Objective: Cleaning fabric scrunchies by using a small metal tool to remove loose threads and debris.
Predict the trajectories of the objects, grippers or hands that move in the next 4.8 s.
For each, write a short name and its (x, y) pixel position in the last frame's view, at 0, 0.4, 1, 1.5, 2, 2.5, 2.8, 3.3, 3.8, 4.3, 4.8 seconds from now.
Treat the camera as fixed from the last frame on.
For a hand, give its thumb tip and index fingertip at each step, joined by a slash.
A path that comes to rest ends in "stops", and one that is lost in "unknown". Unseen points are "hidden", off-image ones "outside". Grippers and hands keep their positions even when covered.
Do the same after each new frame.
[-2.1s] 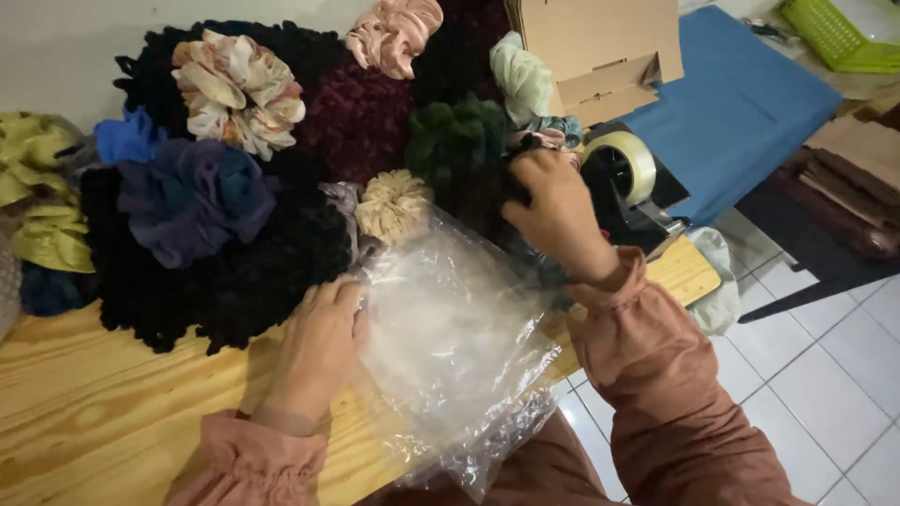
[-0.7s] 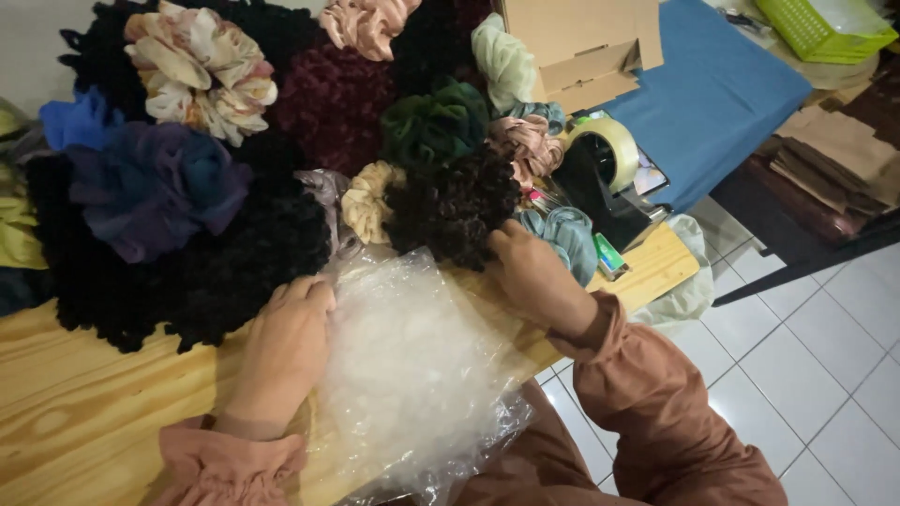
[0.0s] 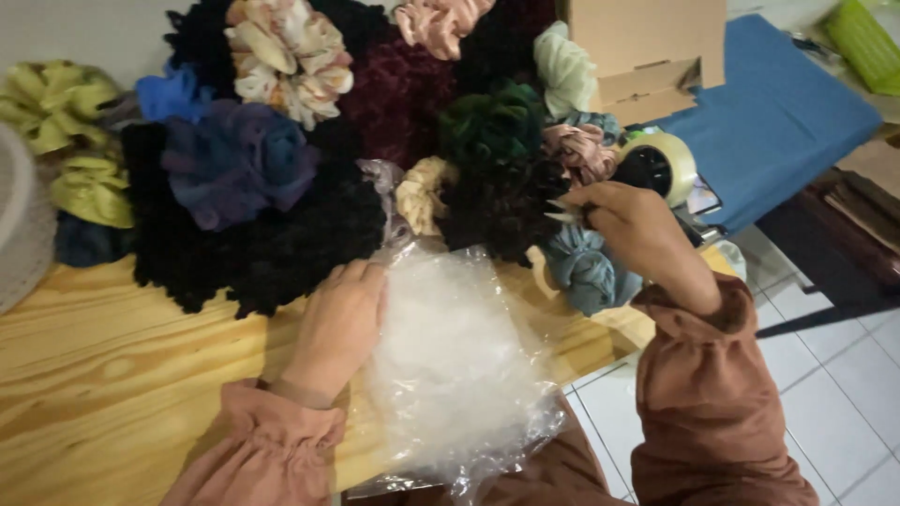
dark brown ruffled scrunchie: (503, 208) (503, 208) (491, 196) (559, 131) (501, 178) (460, 235) (416, 182) (393, 195) (395, 186) (389, 208) (366, 196)
small metal thread snips: (568, 212) (519, 217) (513, 222) (654, 105) (587, 124) (524, 143) (514, 157) (497, 180) (517, 127) (443, 195) (421, 203)
dark green scrunchie: (494, 124) (494, 124) (494, 124) (470, 129) hidden hidden hidden (479, 136) stops
left hand: (384, 292)/(382, 286) (393, 277)/(372, 281) (407, 297)/(396, 283) (406, 297)/(398, 278) (474, 250)/(428, 144) (406, 238)/(393, 230) (392, 210)/(392, 190) (353, 210)/(366, 189) (403, 242)/(398, 196) (403, 218)/(393, 173) (413, 223)/(400, 214)
right hand: (595, 216)/(562, 197) (511, 233)/(512, 186) (506, 244)/(516, 215) (597, 137)/(591, 106) (551, 136)/(536, 133) (494, 154)/(488, 148) (460, 229)/(464, 154) (464, 201)/(458, 185) (521, 138)/(496, 120) (450, 203)/(404, 187) (440, 216)/(387, 183)

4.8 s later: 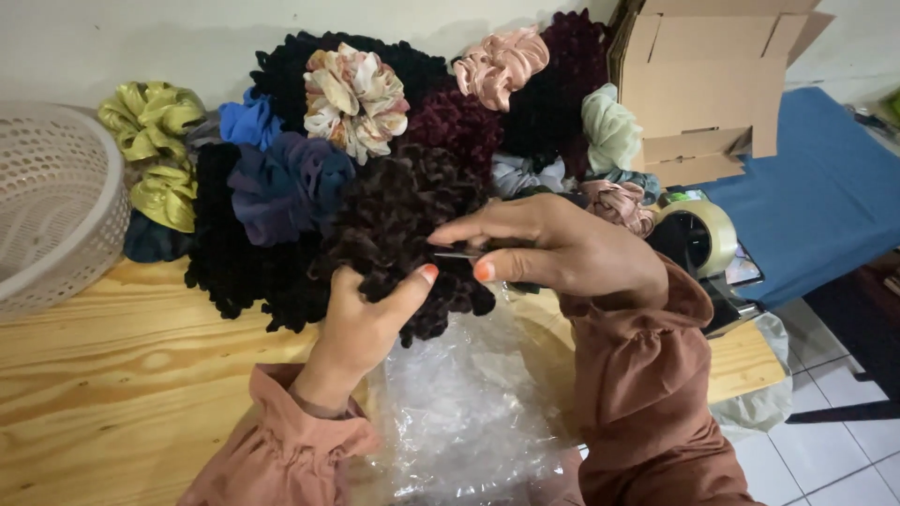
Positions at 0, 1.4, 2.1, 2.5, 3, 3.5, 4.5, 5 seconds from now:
dark brown ruffled scrunchie: (408, 239) (416, 246) (423, 235) (428, 234) (416, 238) (417, 234) (427, 241) (423, 233)
small metal thread snips: (458, 254) (477, 266) (469, 273) (486, 245) (462, 249) (486, 238) (480, 247) (476, 235)
left hand: (447, 267)/(436, 257) (398, 252)/(415, 220) (435, 299)/(407, 271) (439, 296)/(402, 205) (416, 266)/(409, 286) (423, 283)/(393, 235) (433, 275)/(412, 305) (429, 280)/(409, 255)
right hand: (474, 270)/(429, 232) (495, 276)/(441, 250) (484, 287)/(446, 263) (506, 259)/(460, 226) (476, 256)/(443, 238) (505, 250)/(461, 226) (501, 251)/(455, 234) (500, 239)/(452, 225)

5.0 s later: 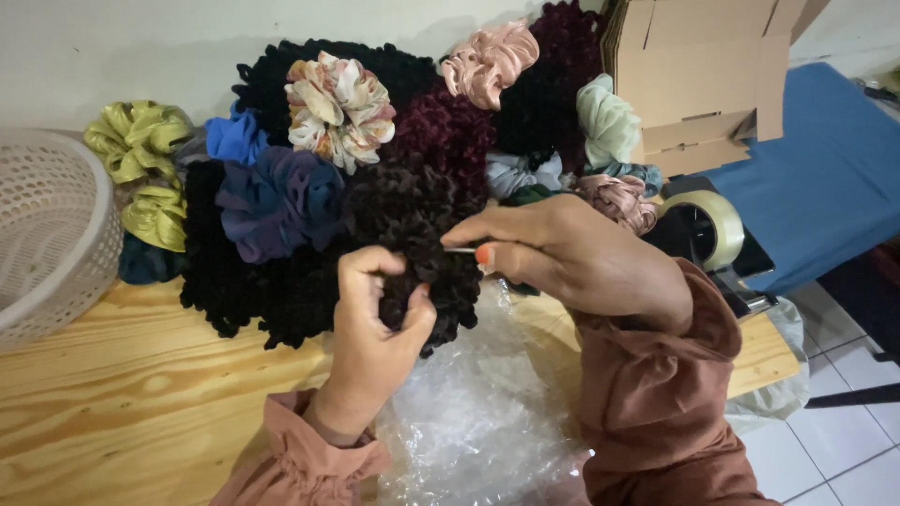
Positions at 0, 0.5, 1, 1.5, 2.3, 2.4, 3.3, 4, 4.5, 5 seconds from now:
dark brown ruffled scrunchie: (412, 246) (419, 248) (421, 183) (433, 188) (439, 203) (439, 205) (438, 210) (447, 219) (453, 215) (440, 209)
small metal thread snips: (463, 250) (487, 251) (531, 197) (480, 210) (498, 200) (493, 203) (496, 205) (501, 203) (499, 199) (494, 210)
left hand: (421, 294)/(398, 269) (428, 287)/(426, 290) (413, 208)/(404, 194) (429, 242)/(431, 200) (443, 231)/(421, 228) (446, 235)/(423, 227) (449, 239)/(430, 243) (450, 249)/(454, 211) (453, 222)/(428, 254) (436, 237)/(418, 196)
right hand: (486, 255)/(439, 239) (504, 256)/(466, 237) (541, 209)/(497, 183) (499, 219)/(461, 197) (517, 209)/(473, 189) (511, 207)/(468, 200) (516, 212)/(473, 197) (524, 210)/(476, 191) (515, 205)/(479, 188) (514, 213)/(473, 197)

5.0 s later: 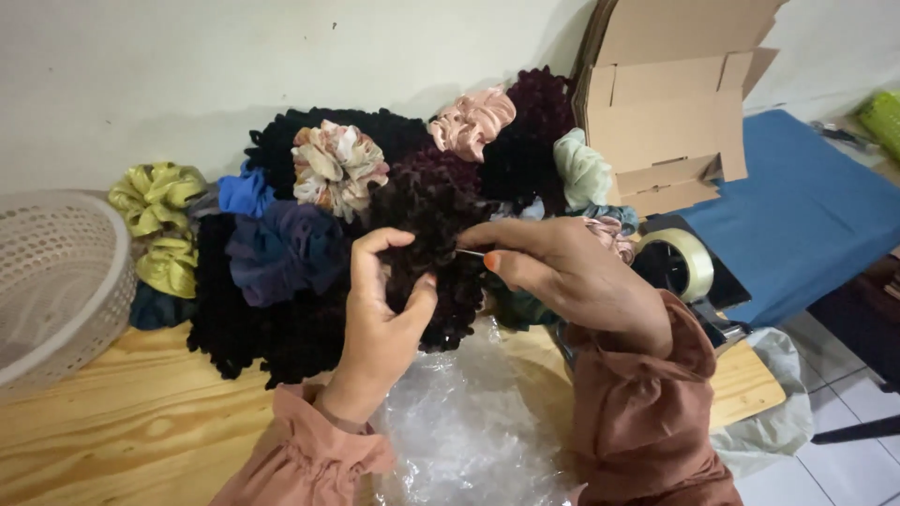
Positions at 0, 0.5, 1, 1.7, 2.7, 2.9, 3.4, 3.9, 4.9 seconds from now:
dark brown ruffled scrunchie: (429, 253) (408, 280) (405, 279) (407, 281) (411, 278) (415, 278) (406, 276) stops
small metal thread snips: (474, 253) (458, 284) (445, 286) (459, 281) (445, 304) (454, 298) (441, 287) (453, 273) (447, 280)
left hand: (426, 278)/(409, 242) (374, 295)/(373, 330) (410, 318)/(377, 333) (395, 323)/(384, 298) (405, 319)/(357, 250) (413, 322)/(393, 293) (410, 322)/(379, 327) (395, 314)/(366, 331) (403, 320)/(380, 302)
right hand: (490, 255)/(456, 242) (465, 286)/(456, 287) (467, 293)/(424, 281) (483, 290)/(434, 275) (460, 309)/(419, 280) (472, 304)/(425, 281) (463, 298)/(420, 279) (472, 279)/(431, 264) (462, 289)/(430, 278)

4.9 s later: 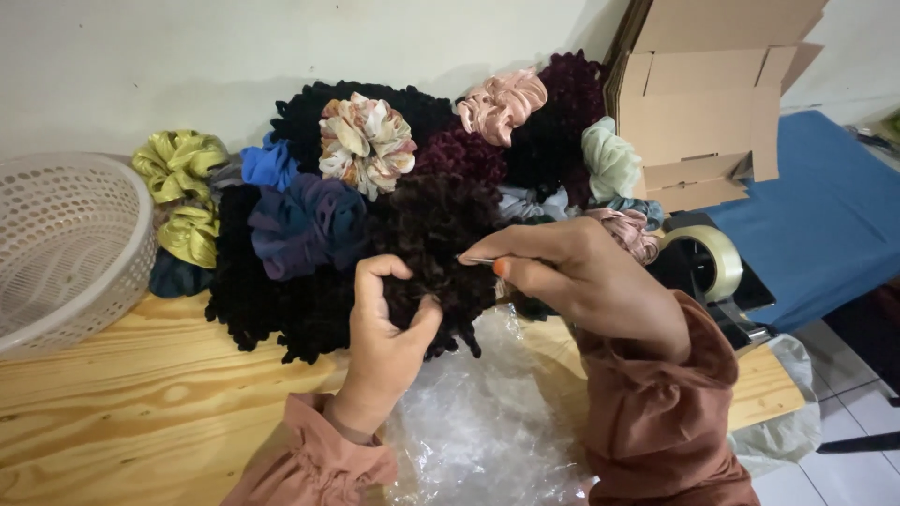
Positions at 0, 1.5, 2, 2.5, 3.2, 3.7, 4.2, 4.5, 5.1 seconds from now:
dark brown ruffled scrunchie: (433, 260) (434, 259) (432, 262) (438, 265) (432, 263) (431, 266) (424, 264) (416, 325) (405, 449)
small metal thread snips: (482, 260) (467, 271) (475, 264) (483, 270) (472, 261) (475, 273) (460, 271) (464, 374) outside
left hand: (427, 300)/(405, 280) (423, 286)/(385, 308) (416, 286)/(392, 245) (438, 315)/(430, 301) (426, 290)/(412, 254) (426, 299)/(395, 308) (407, 298)/(375, 236) (399, 338)/(369, 350) (394, 493)/(352, 482)
right hand: (500, 269)/(462, 257) (486, 276)/(449, 267) (497, 271)/(450, 253) (506, 275)/(457, 251) (485, 267)/(449, 251) (493, 281)/(452, 263) (480, 282)/(441, 248) (478, 389)/(430, 344) outside/(436, 487)

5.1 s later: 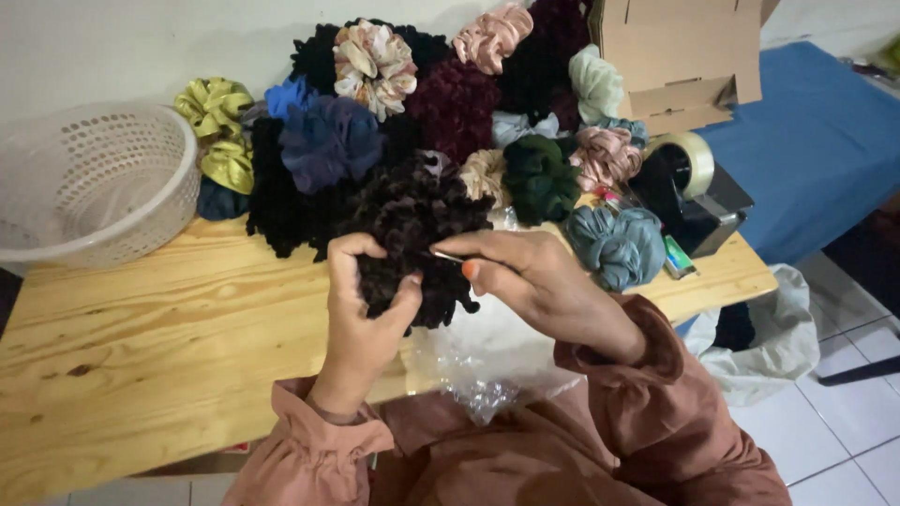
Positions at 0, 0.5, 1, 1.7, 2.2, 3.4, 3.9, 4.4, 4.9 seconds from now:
dark brown ruffled scrunchie: (416, 242) (411, 280) (409, 275) (412, 279) (411, 257) (411, 157) stops
small metal thread snips: (451, 257) (473, 311) (463, 294) (448, 303) (457, 269) (429, 120) (444, 139) (423, 149) (443, 128)
left hand: (409, 277)/(379, 260) (397, 307)/(372, 279) (392, 313)/(383, 301) (404, 304)/(383, 317) (403, 287)/(368, 246) (406, 183)/(382, 185) (401, 189)/(371, 194) (405, 195)/(378, 200) (404, 197)/(394, 154)
right hand: (468, 270)/(438, 245) (483, 315)/(452, 298) (482, 298)/(447, 276) (468, 307)/(432, 287) (479, 270)/(439, 254) (441, 116)/(411, 114) (443, 142)/(436, 143) (435, 148)/(415, 149) (455, 126)/(432, 125)

